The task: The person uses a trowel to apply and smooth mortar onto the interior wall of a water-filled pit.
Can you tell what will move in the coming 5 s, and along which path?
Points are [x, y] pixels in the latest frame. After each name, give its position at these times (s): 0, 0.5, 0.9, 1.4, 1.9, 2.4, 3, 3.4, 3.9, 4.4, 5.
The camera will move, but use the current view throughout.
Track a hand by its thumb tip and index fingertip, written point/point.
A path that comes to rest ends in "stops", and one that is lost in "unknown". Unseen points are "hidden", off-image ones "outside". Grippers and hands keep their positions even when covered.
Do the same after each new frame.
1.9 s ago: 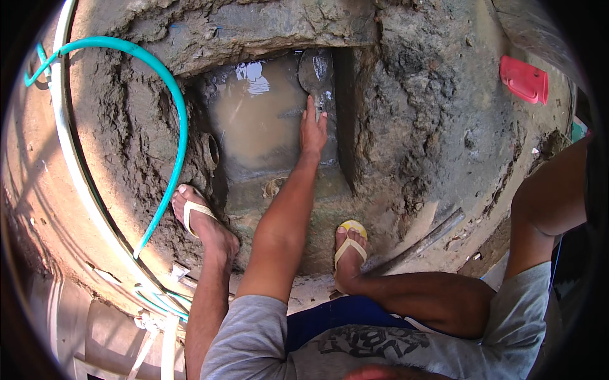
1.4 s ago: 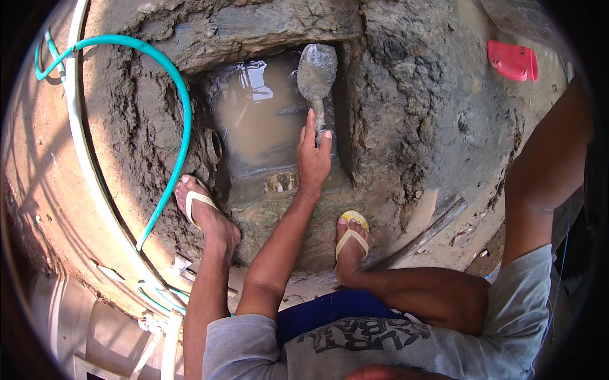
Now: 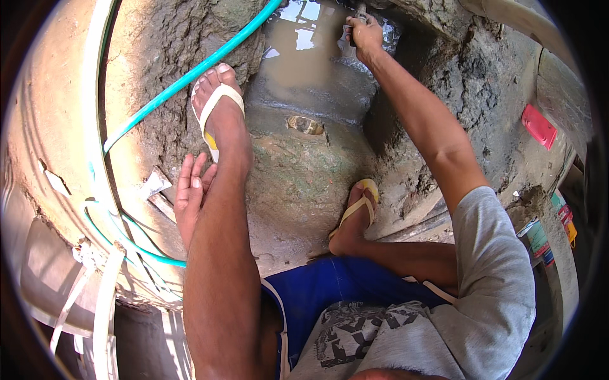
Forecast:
muddy trowel with black handle: [361, 11] [361, 11] [370, 31] [370, 25] [369, 20] [369, 15] [366, 10] [366, 23] [366, 42] [292, 32] [327, 31]
left hand: [199, 175]/[194, 153] [205, 158]/[204, 148] [229, 86]/[210, 82] [237, 75]/[218, 76] [230, 71]/[217, 79] [229, 69]/[222, 78] [230, 69]/[221, 75] [235, 69]/[225, 77] [230, 70]/[218, 79] stops
right hand: [351, 19]/[354, 17] [360, 16]/[359, 18] [359, 59]/[364, 54] [354, 10]/[364, 11] [347, 1]/outside [359, 37]/[375, 23] [355, 13]/[364, 17] [349, 14]/[355, 15] [359, 82]/[367, 83] [301, 62]/[310, 60] [319, 54]/[324, 55]

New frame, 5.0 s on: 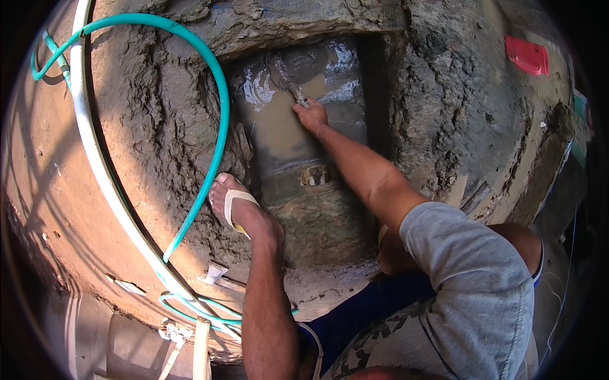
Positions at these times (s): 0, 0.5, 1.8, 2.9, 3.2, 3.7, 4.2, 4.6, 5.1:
muddy trowel with black handle: [288, 82] [312, 77] [503, 135] [308, 79] [298, 82] [295, 73] [303, 71] [286, 104] [327, 84]
right hand: [293, 107]/[299, 102] [311, 102]/[321, 99] [502, 158]/[496, 168] [316, 94]/[320, 102] [312, 95]/[311, 106] [299, 87]/[304, 96] [300, 87]/[306, 94] [296, 126]/[308, 124] [326, 106]/[336, 110]

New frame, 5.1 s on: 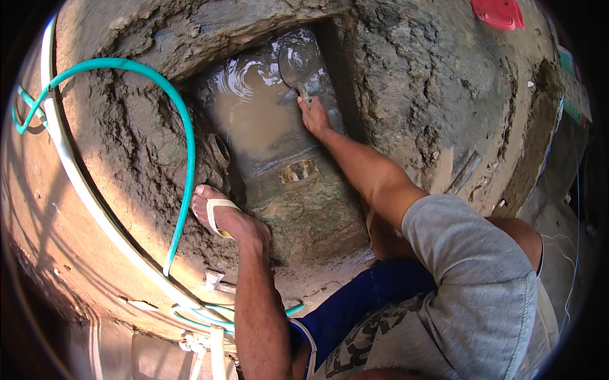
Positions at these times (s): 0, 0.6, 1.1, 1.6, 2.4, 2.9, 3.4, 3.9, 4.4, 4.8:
muddy trowel with black handle: [295, 78] [306, 75] [312, 73] [453, 68] [306, 118] [281, 116] [311, 96] [319, 92] [459, 87] [494, 93]
right hand: [297, 100]/[308, 102] [306, 96]/[320, 95] [304, 102]/[320, 98] [463, 96]/[450, 101] [327, 143]/[333, 142] [294, 136]/[303, 130] [315, 119]/[325, 117] [317, 124]/[332, 117] [462, 115]/[457, 116] [489, 111]/[482, 124]

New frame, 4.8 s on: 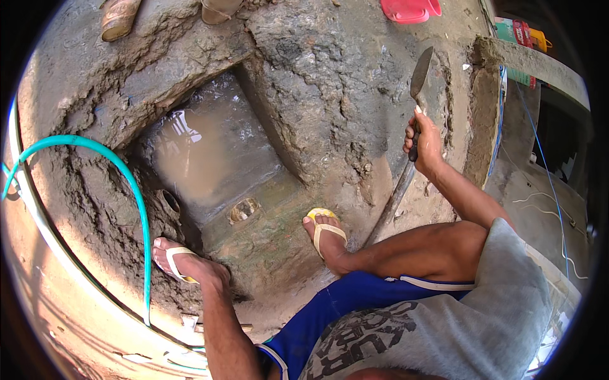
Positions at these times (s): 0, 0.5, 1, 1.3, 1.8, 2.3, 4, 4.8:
muddy trowel with black handle: [418, 92] [201, 140] [206, 123] [229, 108] [238, 106] [246, 123] [226, 110] [240, 104]
right hand: [415, 111]/[410, 125] [219, 157]/[232, 152] [218, 137]/[229, 133] [234, 125]/[245, 123] [239, 124]/[252, 121] [271, 154]/[280, 143] [230, 128]/[242, 125] [243, 131]/[256, 123]

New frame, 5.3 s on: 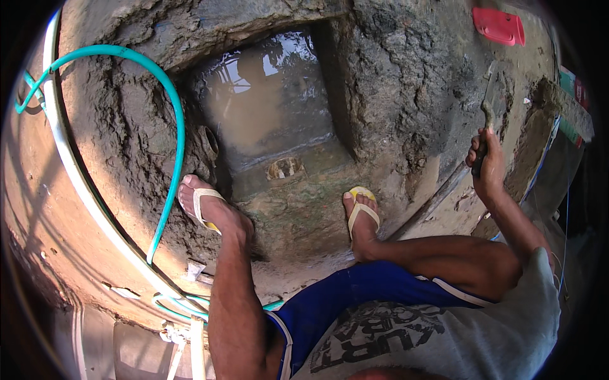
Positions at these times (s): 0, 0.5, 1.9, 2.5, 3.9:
muddy trowel with black handle: [487, 106] [278, 105] [309, 78] [472, 112] [300, 70]
right hand: [486, 129]/[475, 132] [290, 129]/[297, 127] [305, 102]/[320, 98] [467, 141]/[465, 138] [298, 89]/[310, 91]

